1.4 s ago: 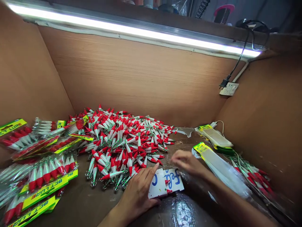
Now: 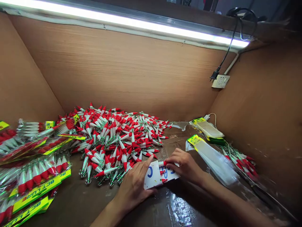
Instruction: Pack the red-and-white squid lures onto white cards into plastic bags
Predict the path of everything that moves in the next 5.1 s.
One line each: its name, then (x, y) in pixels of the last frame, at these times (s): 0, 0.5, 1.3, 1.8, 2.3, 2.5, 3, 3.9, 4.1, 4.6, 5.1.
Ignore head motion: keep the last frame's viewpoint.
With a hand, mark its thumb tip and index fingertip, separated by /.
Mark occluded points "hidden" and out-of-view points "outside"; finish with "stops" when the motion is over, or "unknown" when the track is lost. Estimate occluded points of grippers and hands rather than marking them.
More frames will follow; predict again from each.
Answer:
folded white card with blue lettering: (160, 173) (160, 173) (159, 174) (160, 174) (157, 178) (158, 179) (160, 177) (160, 186) (161, 182) (161, 178) (162, 180)
red-and-white squid lure: (163, 164) (161, 172) (160, 173) (160, 172) hidden hidden hidden hidden hidden hidden hidden
red-and-white squid lure: hidden hidden (179, 127) (180, 150) (161, 171) (161, 171) (160, 170) (163, 176) (165, 172) (163, 170) (165, 174)
red-and-white squid lure: hidden hidden hidden hidden hidden hidden hidden (175, 163) (178, 159) (170, 166) (167, 169)
left hand: (152, 188)/(154, 157) (150, 191)/(153, 156) (150, 193)/(152, 157) (150, 191)/(153, 157) (151, 196)/(154, 158) (151, 199)/(154, 159) (151, 201)/(154, 159) (153, 206)/(162, 175) (152, 201)/(161, 168) (152, 197)/(158, 162) (154, 200)/(159, 164)
right hand: (167, 166)/(165, 164) (170, 133)/(167, 133) (184, 128)/(183, 125) (186, 155)/(185, 151) (162, 173)/(159, 173) (162, 170)/(160, 169) (163, 124)/(163, 121) (174, 163)/(173, 162) (177, 160)/(175, 157) (174, 165)/(171, 163) (172, 171)/(168, 167)

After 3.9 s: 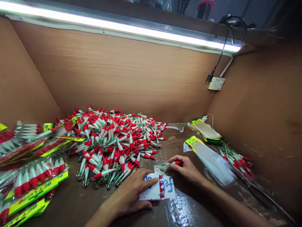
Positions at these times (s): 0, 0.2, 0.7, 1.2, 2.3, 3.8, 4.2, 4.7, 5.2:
folded white card with blue lettering: (158, 187) (158, 183) (158, 179) (159, 181) (164, 185) (161, 190) (161, 190) (149, 193) (179, 183)
clear plastic bag with yellow header: hidden hidden hidden hidden (206, 152) (141, 199) (141, 194) (137, 176) (154, 178)
red-and-white squid lure: (160, 177) (162, 174) (161, 172) (163, 175) (167, 178) hidden hidden hidden hidden
red-and-white squid lure: (173, 164) (175, 160) (168, 167) (165, 170) (166, 174) hidden hidden hidden hidden
left hand: (150, 208)/(160, 176) (149, 203)/(158, 169) (149, 199)/(155, 163) (152, 202)/(157, 165) (159, 205)/(162, 173) (98, 165)/(126, 150) (149, 190)/(147, 184) (135, 171)/(140, 167) (145, 183)/(152, 178)
right hand: (171, 164)/(170, 163) (174, 161)/(172, 158) (172, 166)/(169, 164) (169, 172)/(166, 168) (200, 152)/(199, 152) (166, 177)/(166, 178) (163, 174)/(161, 174) (147, 214)/(143, 177) (182, 195)/(179, 177)

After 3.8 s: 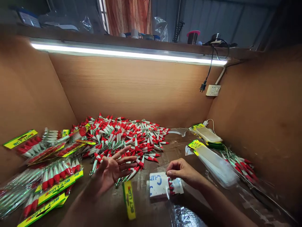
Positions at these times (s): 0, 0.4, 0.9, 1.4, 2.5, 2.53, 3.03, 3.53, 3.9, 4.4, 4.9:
folded white card with blue lettering: (164, 185) (164, 185) (153, 189) (181, 182) (178, 198) (178, 198) (172, 194) (171, 195) (173, 196) (161, 157) (145, 156)
clear plastic bag with yellow header: (146, 192) (146, 189) (142, 173) (157, 175) (147, 185) (147, 185) (146, 185) (147, 187) (145, 185) (156, 177) (150, 175)
left hand: (113, 158)/(133, 150) (152, 185)/(151, 181) (140, 168)/(145, 166) (149, 179)/(156, 176) (172, 218)/(166, 194) (172, 216)/(166, 195) (168, 204)/(166, 207) (172, 209)/(169, 208) (176, 221)/(173, 177) (169, 179)/(167, 154) (152, 176)/(157, 151)
right hand: (167, 173)/(167, 175) (164, 171)/(163, 172) (152, 208)/(148, 176) (183, 193)/(180, 177) (186, 214)/(178, 181) (186, 214)/(178, 180) (181, 211)/(171, 189) (180, 213)/(172, 185) (177, 215)/(170, 189) (189, 170)/(191, 147) (176, 163)/(176, 143)

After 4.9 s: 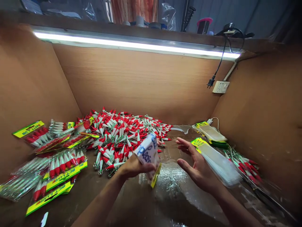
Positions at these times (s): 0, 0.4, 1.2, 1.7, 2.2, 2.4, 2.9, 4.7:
folded white card with blue lettering: (148, 152) (152, 162) (186, 140) (186, 149) stops
clear plastic bag with yellow header: (152, 170) (153, 185) (158, 173) (160, 176) (164, 181) (162, 187) (163, 188) (170, 189)
left hand: (154, 172)/(160, 147) (149, 168)/(163, 158) (164, 168)/(163, 166) (169, 170)/(166, 171) (167, 165)/(168, 162) (163, 158)/(166, 165) (161, 157)/(166, 162) (167, 157)/(169, 157)
right hand: (179, 160)/(179, 140) (155, 161)/(152, 138) (189, 134)/(192, 128) (169, 153)/(169, 156) (169, 157)/(168, 159) (168, 161)/(167, 159) (168, 164)/(167, 161) unknown

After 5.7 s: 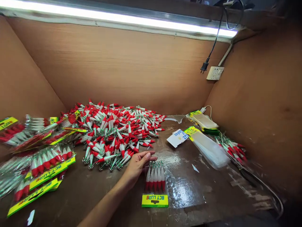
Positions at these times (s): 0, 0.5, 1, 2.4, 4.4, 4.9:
clear plastic bag with yellow header: (155, 184) (155, 187) (153, 186) (161, 191) hidden hidden
left hand: (152, 153)/(155, 153) (153, 161)/(155, 158) (151, 161)/(152, 162) (165, 191)/(162, 163) unknown

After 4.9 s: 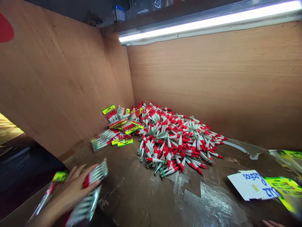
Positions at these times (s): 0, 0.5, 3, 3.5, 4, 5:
bunch of bagged lures: hidden (77, 195) outside outside outside hidden
sealed pack of lures with yellow header: (103, 140) (103, 140) (103, 140) (97, 147) (97, 145) (105, 143)

